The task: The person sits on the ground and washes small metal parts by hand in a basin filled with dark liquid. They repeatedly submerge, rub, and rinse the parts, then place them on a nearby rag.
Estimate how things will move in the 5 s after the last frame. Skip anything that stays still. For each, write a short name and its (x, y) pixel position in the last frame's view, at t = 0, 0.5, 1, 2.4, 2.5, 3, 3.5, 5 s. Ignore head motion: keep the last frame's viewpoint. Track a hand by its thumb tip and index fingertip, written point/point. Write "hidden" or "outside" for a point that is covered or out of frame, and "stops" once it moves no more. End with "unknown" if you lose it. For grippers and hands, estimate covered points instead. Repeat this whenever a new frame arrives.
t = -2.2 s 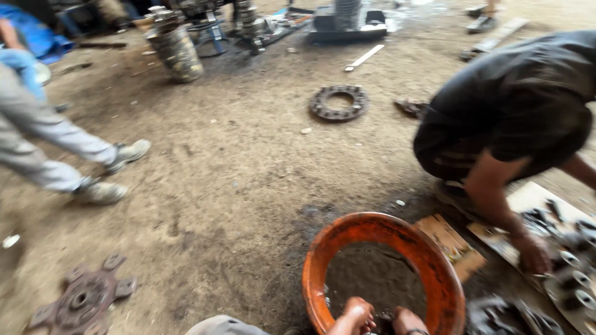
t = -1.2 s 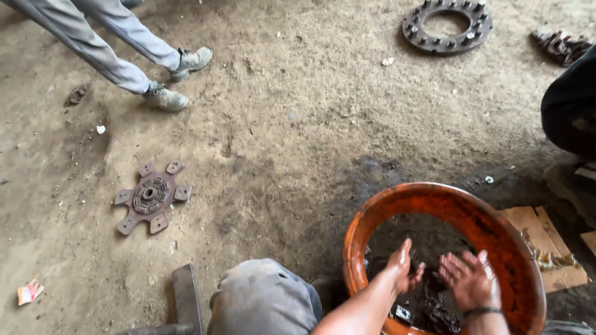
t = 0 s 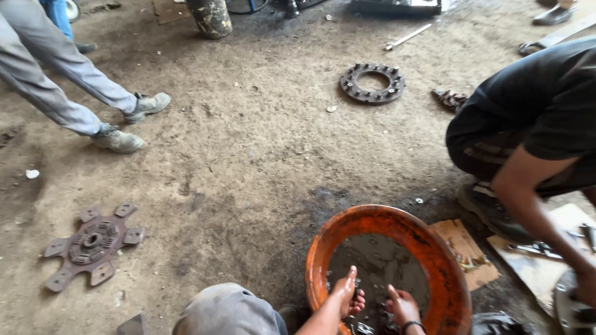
small dark metal block: (356, 294) (354, 301) (348, 281) (355, 274) (356, 275) (359, 275) (368, 277) hidden
small dark wet scrubbing rag: (388, 318) (387, 324) (390, 314) hidden hidden hidden (387, 283) hidden
left hand: (352, 265)/(360, 293) (352, 271)/(358, 298) (351, 262)/(351, 280) (356, 273)/(362, 273) (356, 275)/(362, 274) (358, 272)/(364, 270) (368, 274)/(371, 275) (374, 264)/(382, 272)
right hand: (387, 282)/(391, 290) (395, 287)/(400, 293) (389, 322)/(391, 319) (364, 285)/(366, 279) (368, 285)/(368, 278) (365, 283)/(369, 277) (384, 271)/(387, 268) (379, 274)/(382, 281)

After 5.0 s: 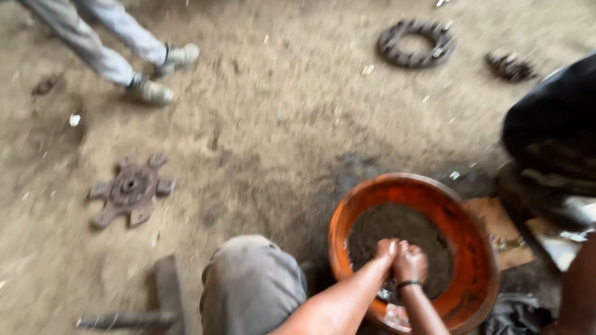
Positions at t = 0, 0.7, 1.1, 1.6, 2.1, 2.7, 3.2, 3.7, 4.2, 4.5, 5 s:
small dark metal block: hidden hidden hidden hidden (400, 255) hidden hidden hidden (386, 243) (390, 237) (384, 230)
small dark wet scrubbing rag: hidden (418, 259) (413, 262) (407, 266) (401, 270) hidden hidden hidden (403, 272) (396, 272) (383, 266)
left hand: (399, 232)/(407, 241) (407, 240)/(412, 249) (409, 234)/(413, 242) (410, 233)/(414, 241) (399, 230)/(400, 236) (413, 235)/(419, 240) (403, 228)/(406, 228) (403, 224)/(409, 233) (388, 227)/(393, 235) (389, 229)/(399, 228) (381, 216)/(383, 225)
right hand: (404, 243)/(406, 249) (430, 242)/(430, 249) (421, 240)/(422, 247) (414, 242)/(415, 248) (410, 245)/(411, 256) (413, 241)/(420, 243) (403, 236)/(407, 234) (403, 234)/(408, 237) (418, 268)/(422, 264) (401, 275)/(402, 272) (390, 262)/(390, 260)

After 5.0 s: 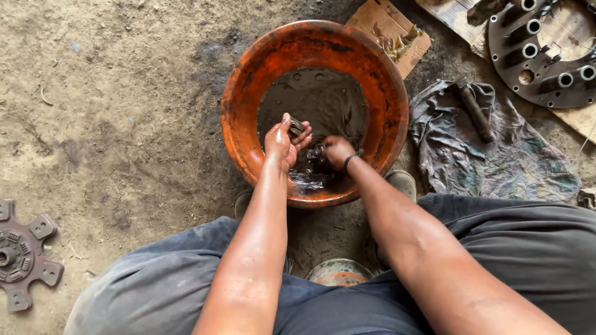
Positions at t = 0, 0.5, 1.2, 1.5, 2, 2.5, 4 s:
small dark metal block: (296, 128) (296, 124) (307, 138) (299, 127) (306, 135) (290, 132) (311, 126)
small dark wet scrubbing rag: (317, 156) (302, 130) (316, 134) (318, 132) (314, 130) (319, 119) (316, 124)
left hand: (285, 115)/(293, 122) (294, 117)/(299, 114) (300, 125)/(306, 135) (289, 118)/(302, 123) (303, 125)/(314, 124) (282, 119)/(297, 121) (304, 115)/(311, 113)
right hand: (321, 150)/(320, 147) (306, 123)/(308, 119) (321, 121)/(325, 121) (327, 110)/(327, 112) (315, 108)/(313, 116) (317, 105)/(322, 104) (311, 122)/(311, 116)

